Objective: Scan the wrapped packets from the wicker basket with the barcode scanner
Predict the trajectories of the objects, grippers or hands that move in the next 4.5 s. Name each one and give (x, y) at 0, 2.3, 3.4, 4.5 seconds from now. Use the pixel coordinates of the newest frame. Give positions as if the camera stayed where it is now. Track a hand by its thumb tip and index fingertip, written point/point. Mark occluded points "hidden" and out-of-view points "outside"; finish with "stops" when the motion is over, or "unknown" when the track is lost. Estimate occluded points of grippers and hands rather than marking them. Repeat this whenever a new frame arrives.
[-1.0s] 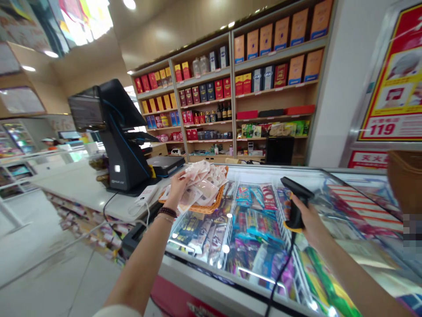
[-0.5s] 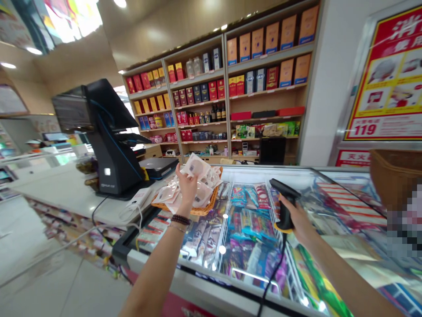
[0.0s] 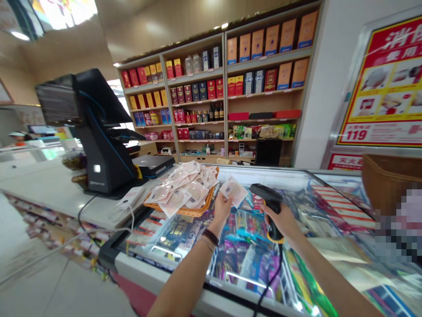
black handheld barcode scanner: (270, 205) (315, 202) (219, 192) (229, 192)
right hand: (259, 204)/(265, 210) (304, 199)/(309, 209) (214, 195)/(217, 199) (225, 196)/(228, 201)

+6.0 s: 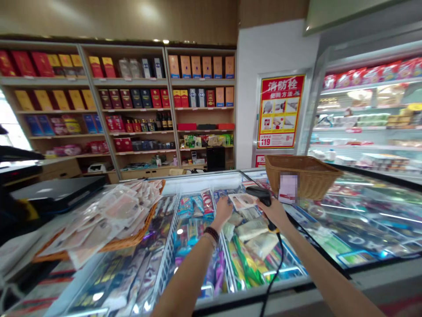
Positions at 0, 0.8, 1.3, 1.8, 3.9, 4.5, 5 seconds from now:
black handheld barcode scanner: (262, 199) (184, 203) (177, 208) (177, 206) (270, 202) (215, 193) (169, 210)
clear-wrapped pale pink packet: hidden (109, 215) (126, 211) (138, 205) hidden (251, 208) (251, 208)
left hand: (228, 204)/(229, 197) (126, 219)/(115, 205) (128, 217)/(123, 207) (138, 200)/(138, 199) unknown
right hand: (257, 200)/(260, 208) (179, 207)/(182, 212) (172, 214)/(174, 216) (171, 211)/(175, 215) (264, 202)/(267, 210) (209, 194)/(212, 200) (164, 215)/(167, 219)

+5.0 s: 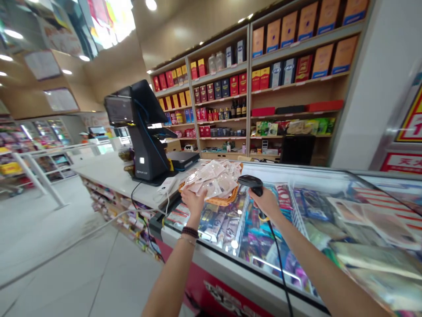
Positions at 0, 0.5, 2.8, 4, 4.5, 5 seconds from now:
black handheld barcode scanner: (254, 188) (257, 189) outside (250, 189) (249, 192) (253, 190)
clear-wrapped pale pink packet: (206, 191) (211, 191) hidden (365, 210) stops
clear-wrapped pale pink packet: hidden hidden (223, 185) (222, 183) (222, 174) (228, 174)
left hand: (204, 191)/(188, 185) (210, 193)/(210, 195) unknown
right hand: (249, 190)/(252, 195) (252, 192)/(255, 197) outside (248, 193)/(250, 195) (247, 197)/(248, 198) (251, 195)/(253, 197)

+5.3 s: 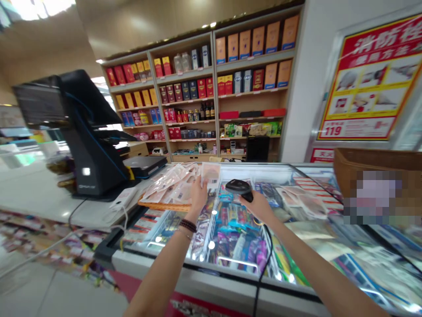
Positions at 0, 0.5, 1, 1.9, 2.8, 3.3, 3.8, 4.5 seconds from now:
black handheld barcode scanner: (242, 191) (331, 200) (369, 209) (252, 183) (213, 190) (211, 188) (227, 183) (279, 184)
clear-wrapped pale pink packet: (210, 174) (256, 187) (308, 201) (299, 200) (299, 200) (299, 200) (299, 200) hidden
clear-wrapped pale pink packet: hidden hidden hidden hidden (159, 187) (182, 178) (205, 177) (243, 181)
right hand: (239, 197)/(242, 200) (323, 202)/(332, 212) (355, 209)/(364, 222) (247, 186)/(251, 194) (210, 195)/(212, 197) (208, 194)/(210, 197) (222, 188)/(226, 195) (272, 185)/(276, 194)

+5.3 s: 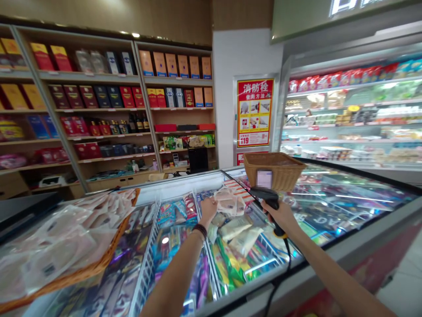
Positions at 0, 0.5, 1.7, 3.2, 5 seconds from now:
black handheld barcode scanner: (268, 201) (246, 199) (143, 225) (189, 207) (219, 196)
right hand: (262, 202)/(266, 211) (239, 200)/(244, 210) (136, 234)/(143, 238) (185, 213)/(190, 218) (211, 199)/(217, 207)

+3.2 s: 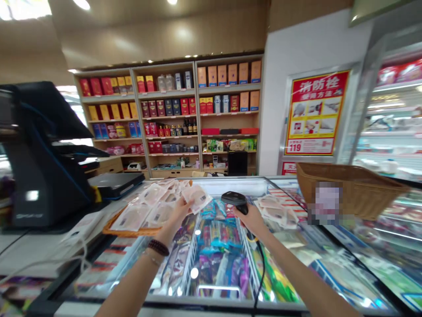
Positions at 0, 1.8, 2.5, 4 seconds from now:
black handheld barcode scanner: (237, 203) (269, 201) (206, 207) (199, 210)
clear-wrapped pale pink packet: hidden hidden (164, 199) (176, 198)
right hand: (233, 208)/(238, 214) (260, 201)/(266, 211) (200, 212)/(205, 217) (194, 216)/(200, 223)

